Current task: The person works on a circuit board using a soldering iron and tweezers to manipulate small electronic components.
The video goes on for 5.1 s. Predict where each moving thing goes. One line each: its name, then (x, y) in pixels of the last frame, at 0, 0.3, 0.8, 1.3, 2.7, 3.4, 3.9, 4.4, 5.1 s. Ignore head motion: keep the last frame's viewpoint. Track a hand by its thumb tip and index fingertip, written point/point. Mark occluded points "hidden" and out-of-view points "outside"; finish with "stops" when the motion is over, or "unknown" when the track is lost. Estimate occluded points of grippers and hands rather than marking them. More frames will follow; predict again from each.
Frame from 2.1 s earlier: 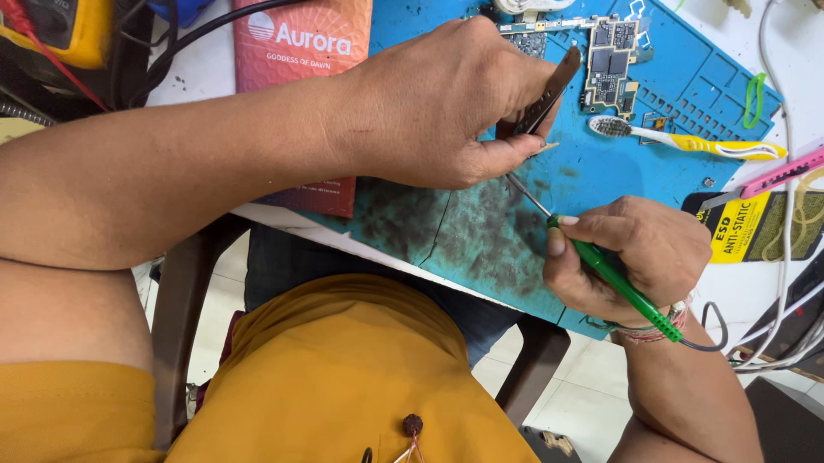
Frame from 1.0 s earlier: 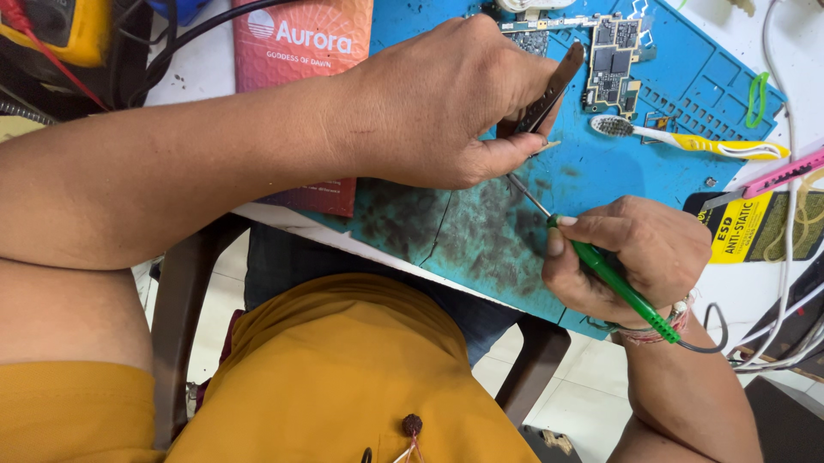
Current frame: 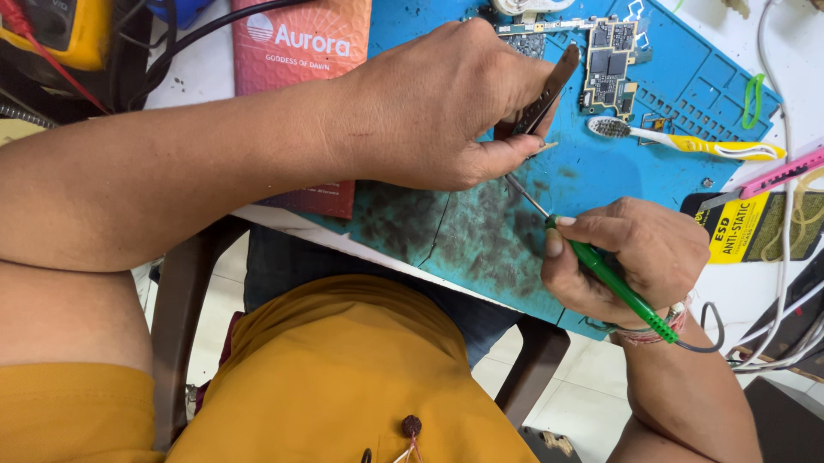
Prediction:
right hand: (561, 221)/(573, 225) (560, 221)/(575, 225) (571, 219)/(594, 223) (568, 215)/(588, 218) (557, 217)/(574, 221) stops

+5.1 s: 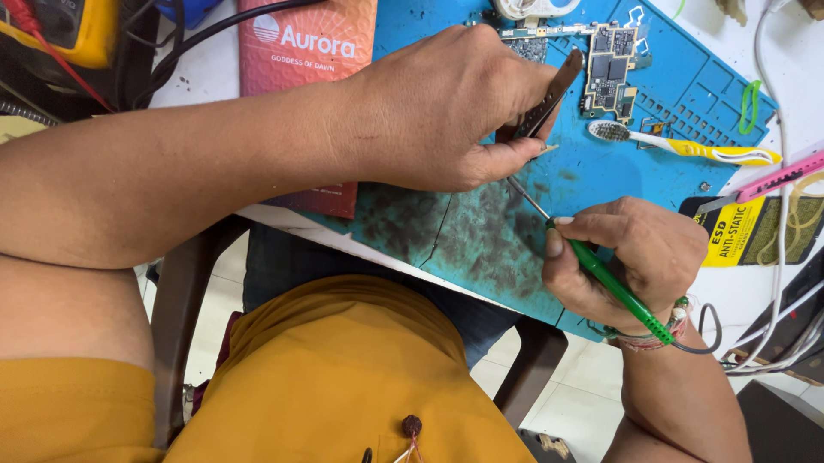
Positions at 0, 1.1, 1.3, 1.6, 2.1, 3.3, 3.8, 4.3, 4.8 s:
green soldering iron: (590, 261) (639, 182) (602, 166) (581, 178) (660, 204) (669, 236) (658, 231) stops
metal tweezers: (545, 108) (542, 37) (536, 20) outside (543, 13) (559, 92) (557, 100) (554, 108) (550, 123)
small circuit board: hidden (518, 163) (518, 163) (525, 167) (527, 171) (527, 171) (527, 174) (524, 176) (521, 180)
left hand: (529, 154)/(525, 120) (556, 54)/(544, 60) (554, 21)/(555, 34) (558, 25)/(576, 21) (565, 74)/(550, 65) (573, 140)/(546, 114) (559, 144)/(542, 123) (550, 151)/(530, 130) (551, 163)/(537, 136)
right hand: (561, 226)/(575, 226) (588, 176)/(627, 140) (552, 185)/(584, 132) (531, 178)/(557, 152) (635, 180)/(650, 141) (660, 207)/(654, 203) (645, 201)/(646, 199) (640, 203)/(641, 200) (638, 201)/(636, 200)

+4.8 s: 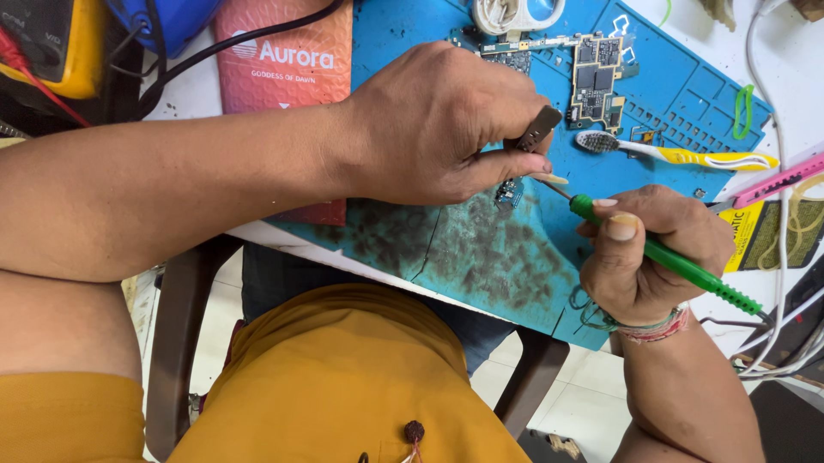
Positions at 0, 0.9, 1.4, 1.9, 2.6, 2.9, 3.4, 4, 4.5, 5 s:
green soldering iron: (642, 242) (639, 240) (639, 241) (608, 188) (583, 195) (658, 194) (691, 220) (647, 221) stops
metal tweezers: (533, 136) (530, 132) (531, 132) (519, 14) (495, 12) (540, 69) (536, 92) (536, 91) (537, 93) (538, 86)
small circuit board: (509, 192) (507, 191) (507, 191) (518, 177) (523, 162) (516, 165) (511, 168) (511, 165) stops
left hand: (536, 175)/(521, 149) (535, 172)/(517, 147) (534, 169)/(515, 147) (541, 49)/(535, 52) (542, 61)/(535, 56) (560, 129)/(548, 102) (542, 151)/(530, 127) (539, 150)/(531, 123) (535, 151)/(527, 121) (535, 144)/(530, 121)
right hand: (624, 211)/(624, 209) (618, 208)/(625, 208) (623, 208)/(625, 210) (568, 190)/(586, 156) (530, 189)/(554, 165) (643, 176)/(679, 145) (680, 191)/(658, 195) (628, 192)/(621, 203) (622, 193)/(618, 202) (619, 186)/(613, 206)

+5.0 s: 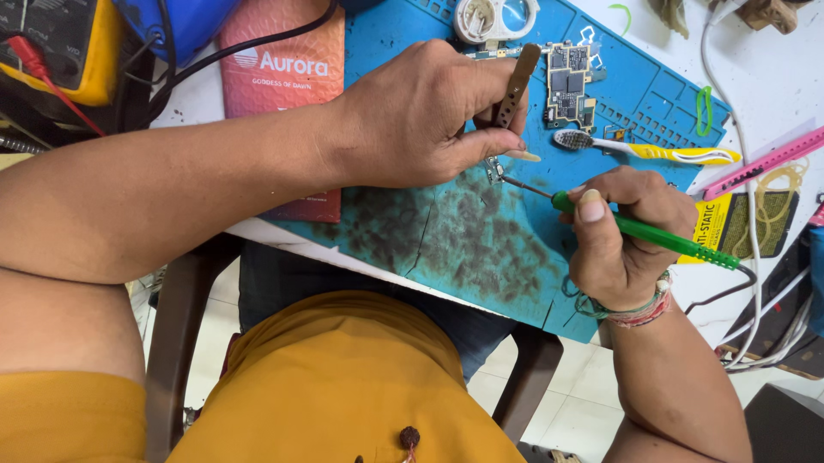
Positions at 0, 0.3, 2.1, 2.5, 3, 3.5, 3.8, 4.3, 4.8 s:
green soldering iron: (618, 221) (616, 221) (706, 165) (701, 162) (718, 154) (822, 269) (808, 278) (798, 271) (797, 264)
metal tweezers: (512, 99) (513, 99) (516, 120) (478, 103) (681, 151) (798, 142) (754, 173) (742, 163) (738, 162)
translucent flux syringe: hidden hidden (467, 75) (441, 119) (592, 96) (588, 98) (584, 104) stops
left hand: (513, 151)/(508, 130) (514, 153)/(509, 129) (489, 100)/(510, 85) (425, 129)/(420, 118) (600, 151)/(589, 144) (550, 112)/(575, 73) (538, 105)/(571, 80) (530, 105)/(568, 83) (523, 95)/(567, 75)
right hand: (594, 188)/(591, 207) (592, 189)/(592, 206) (619, 169)/(698, 139) (612, 167)/(693, 134) (667, 154)/(707, 112) (787, 180)/(806, 160) (773, 197)/(782, 177) (764, 194)/(761, 172) (772, 191)/(754, 169)

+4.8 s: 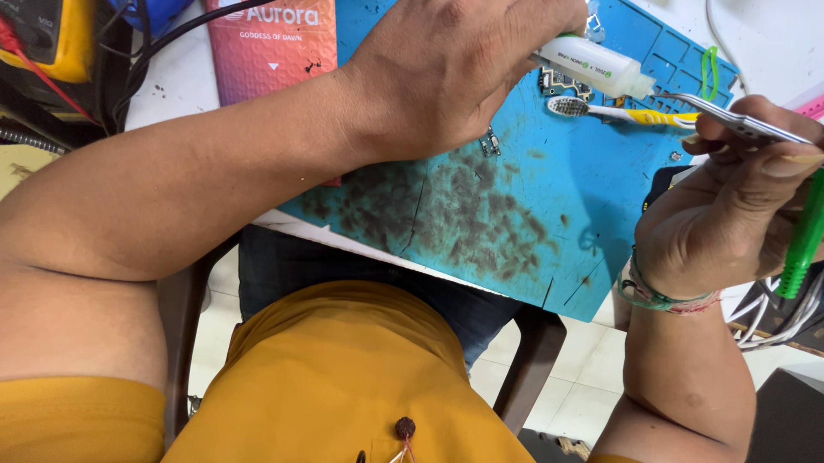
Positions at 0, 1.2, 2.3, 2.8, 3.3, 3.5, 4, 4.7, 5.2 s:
green soldering iron: (806, 234) (769, 147) (666, 199) (609, 213) (604, 212) (605, 209) (612, 214) (607, 219) (610, 222)
metal tweezers: (747, 125) (728, 137) (555, 79) (554, 74) (555, 69) (555, 68) (566, 51) (519, 67) (519, 67)
small circuit board: (491, 143) (491, 143) hidden hidden hidden (485, 155) (484, 152) (484, 159) hidden
translucent flux syringe: (583, 63) (568, 20) (540, 16) stops
left hand: (514, 53)/(561, 26) (526, 56)/outside (506, 136)/(502, 112) (509, 133)/(499, 109) (508, 130)/(500, 106) (507, 127)/(498, 103) (510, 93)/(524, 58) (457, 157)/(454, 143) (453, 159)/(437, 151)
right hand: (783, 156)/(765, 133) (714, 139)/(751, 131) (640, 157)/(649, 161) (576, 193)/(589, 185) (572, 189)/(587, 183) (572, 190)/(588, 182) (583, 192)/(596, 184) (580, 197)/(589, 188) (577, 197)/(586, 185)

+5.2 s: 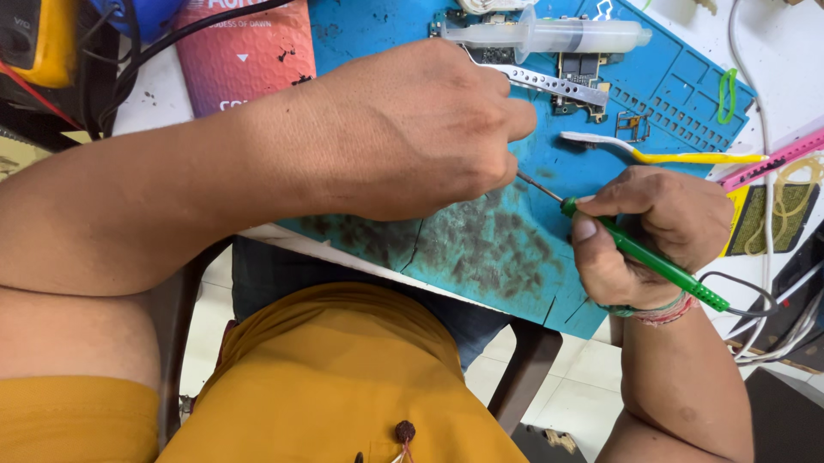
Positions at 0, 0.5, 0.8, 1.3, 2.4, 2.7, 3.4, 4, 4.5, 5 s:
green soldering iron: (621, 240) (616, 236) (612, 236) (649, 224) (610, 244) (605, 239) (602, 242) (640, 227) (636, 238) (641, 241)
left hand: (464, 173)/(447, 164) (457, 179)/(442, 171) (458, 182)/(440, 174) (458, 186)/(437, 175) (464, 183)/(442, 178) (461, 182)/(440, 177) (462, 183)/(441, 175) (494, 182)/(508, 174) (452, 423)/(453, 398) (467, 397)/(460, 378)
right hand: (588, 213)/(598, 201) (585, 207)/(594, 198) (582, 206)/(593, 200) (619, 192)/(639, 191) (588, 215)/(595, 208) (581, 212)/(590, 207) (575, 216)/(588, 211) (611, 204)/(633, 192) (608, 215)/(630, 201) (615, 222)/(639, 208)

